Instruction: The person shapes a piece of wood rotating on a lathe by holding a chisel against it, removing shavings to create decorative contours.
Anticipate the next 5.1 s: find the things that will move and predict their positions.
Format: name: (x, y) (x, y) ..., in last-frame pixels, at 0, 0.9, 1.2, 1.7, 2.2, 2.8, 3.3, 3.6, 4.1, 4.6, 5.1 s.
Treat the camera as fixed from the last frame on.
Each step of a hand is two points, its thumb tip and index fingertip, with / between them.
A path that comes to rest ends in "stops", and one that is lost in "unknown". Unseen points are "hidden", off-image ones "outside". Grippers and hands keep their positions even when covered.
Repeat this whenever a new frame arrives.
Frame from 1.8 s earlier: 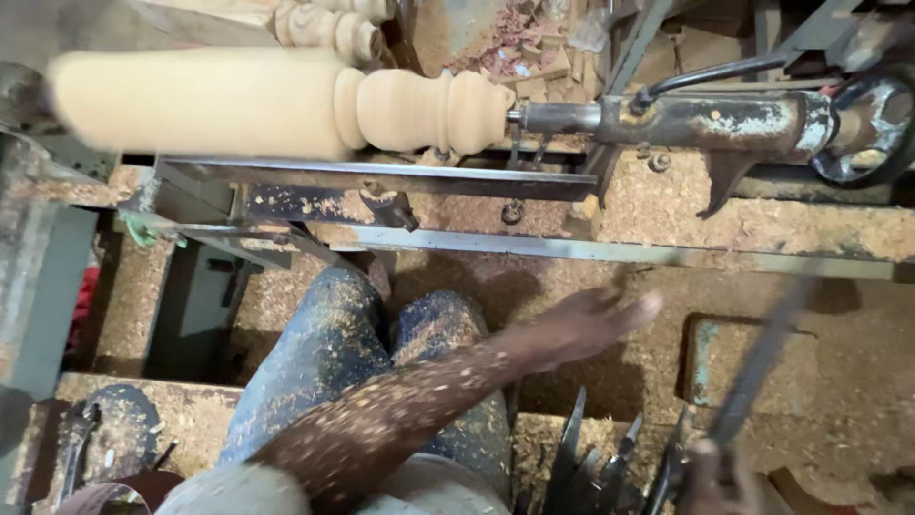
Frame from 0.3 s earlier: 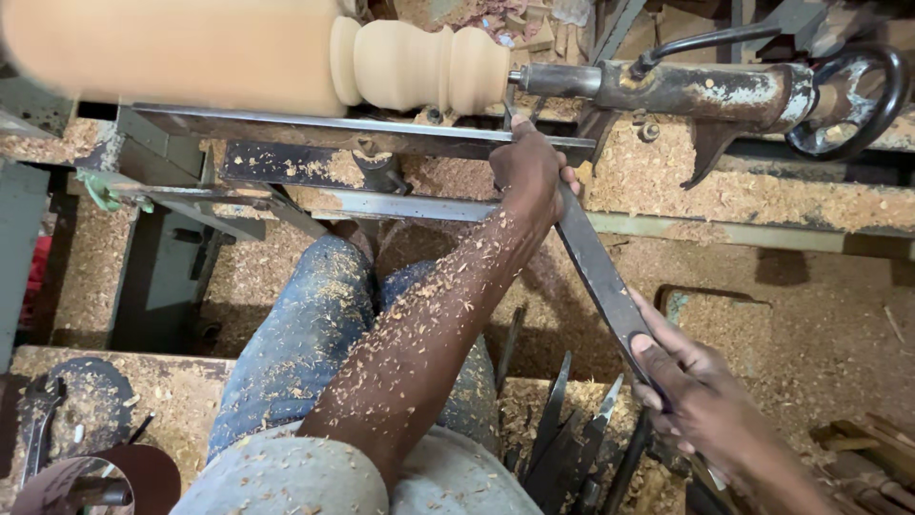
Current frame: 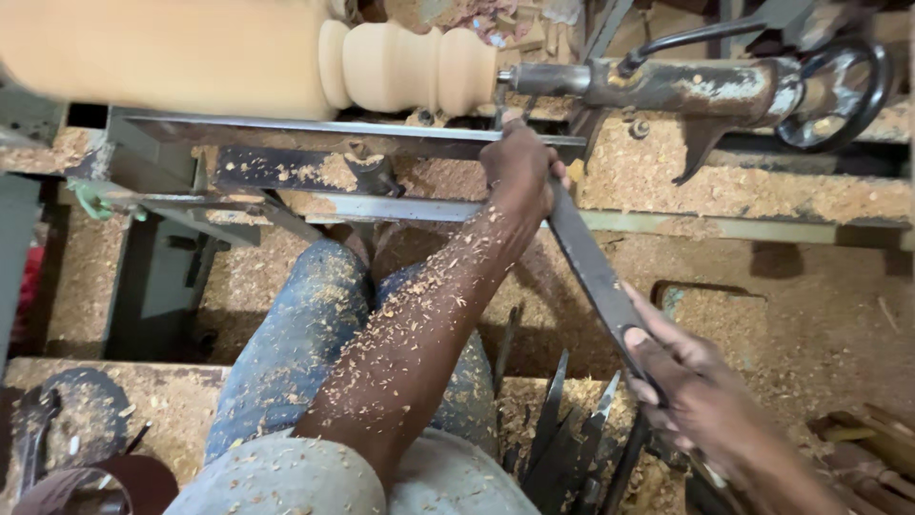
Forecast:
long flat steel chisel: (598, 279) (643, 264) (649, 263) (652, 260) (650, 262) (648, 268) (650, 261) (645, 259) (644, 263) stops
left hand: (509, 111)/(542, 144) (524, 119)/(565, 148) (532, 120)/(570, 148) (531, 121)/(571, 149) (533, 125)/(570, 149) (540, 117)/(568, 145) (535, 121)/(562, 145) stops
right hand: (638, 347)/(630, 300) (688, 320)/(686, 284) (694, 317)/(693, 286) (704, 321)/(696, 290) (698, 333)/(694, 297) (693, 340)/(694, 307) (698, 331)/(703, 280) (699, 340)/(701, 299) (696, 334)/(691, 288) (688, 340)/(684, 292) (684, 341)/(683, 294)

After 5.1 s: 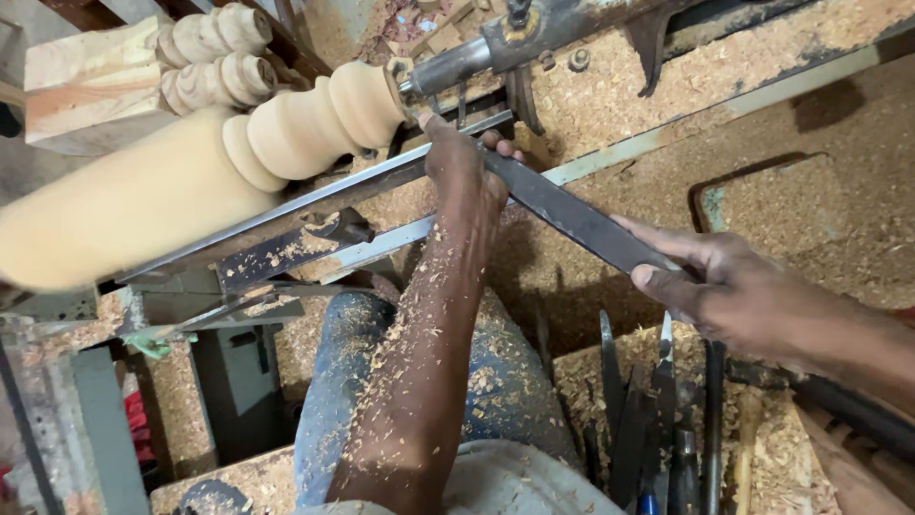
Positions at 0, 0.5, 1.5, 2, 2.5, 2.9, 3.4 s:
long flat steel chisel: (578, 222) (586, 214) (591, 214) (581, 219) (538, 282) (499, 305) (491, 313)
left hand: (423, 123)/(460, 133) (422, 128)/(466, 137) (429, 124)/(464, 132) (417, 124)/(463, 135) (430, 134)/(485, 152) (418, 125)/(467, 149) (414, 122)/(466, 154)
right hand: (636, 286)/(634, 232) (652, 278)/(641, 231) (679, 296)/(669, 242) (641, 285)/(637, 252) (578, 358)/(582, 304) (511, 392)/(528, 331) (491, 404)/(517, 337)

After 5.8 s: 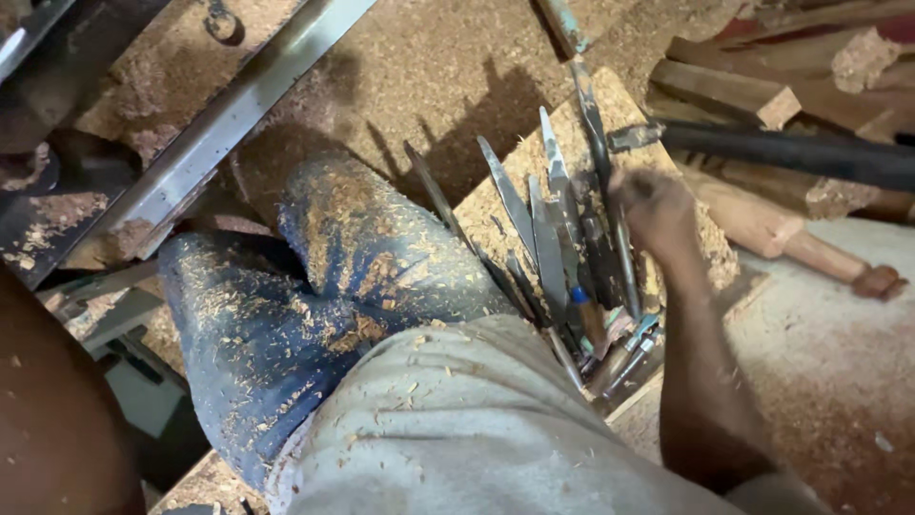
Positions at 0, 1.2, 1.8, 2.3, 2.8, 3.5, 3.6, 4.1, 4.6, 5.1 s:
wide chisel with black handle: (592, 236) (470, 238) (639, 212) (302, 202) (105, 158) (146, 108) (146, 106) (141, 81) (159, 66) (157, 57)
left hand: (225, 57)/outside (336, 251)/(365, 196) (372, 181)/(380, 175) (201, 122)/(246, 116) outside/(41, 54) outside/(50, 19) (6, 30)/(57, 24) (37, 34)/(76, 18) (70, 17)/(117, 27) (80, 19)/(114, 16)
right hand: (620, 178)/(624, 175) (467, 239)/(465, 209) (626, 198)/(642, 183) (330, 234)/(315, 160) (28, 182)/(44, 103) (94, 113)/(83, 59) (96, 109)/(84, 55) (89, 79)/(66, 33) (111, 63)/(81, 20) (106, 56)/(85, 18)

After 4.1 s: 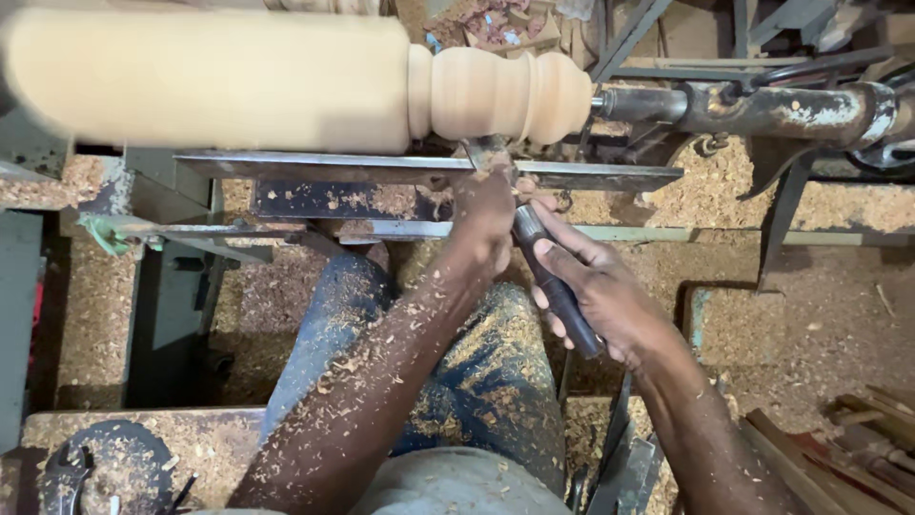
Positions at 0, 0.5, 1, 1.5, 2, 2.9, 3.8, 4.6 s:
wide chisel with black handle: (536, 243) (547, 241) (551, 238) (545, 240) (522, 263) (487, 273) (443, 262) (457, 272)
left hand: (501, 172)/(521, 178) (514, 171)/(524, 188) (517, 175)/(530, 185) (517, 165)/(522, 174) (519, 193)/(541, 194) (509, 191)/(524, 204) (500, 191)/(504, 213) (486, 199)/(496, 205)
right hand: (546, 248)/(536, 204) (562, 251)/(550, 206) (562, 246)/(549, 204) (552, 252)/(545, 201) (515, 265)/(519, 216) (471, 270)/(502, 220) (428, 265)/(471, 218) (448, 276)/(484, 223)

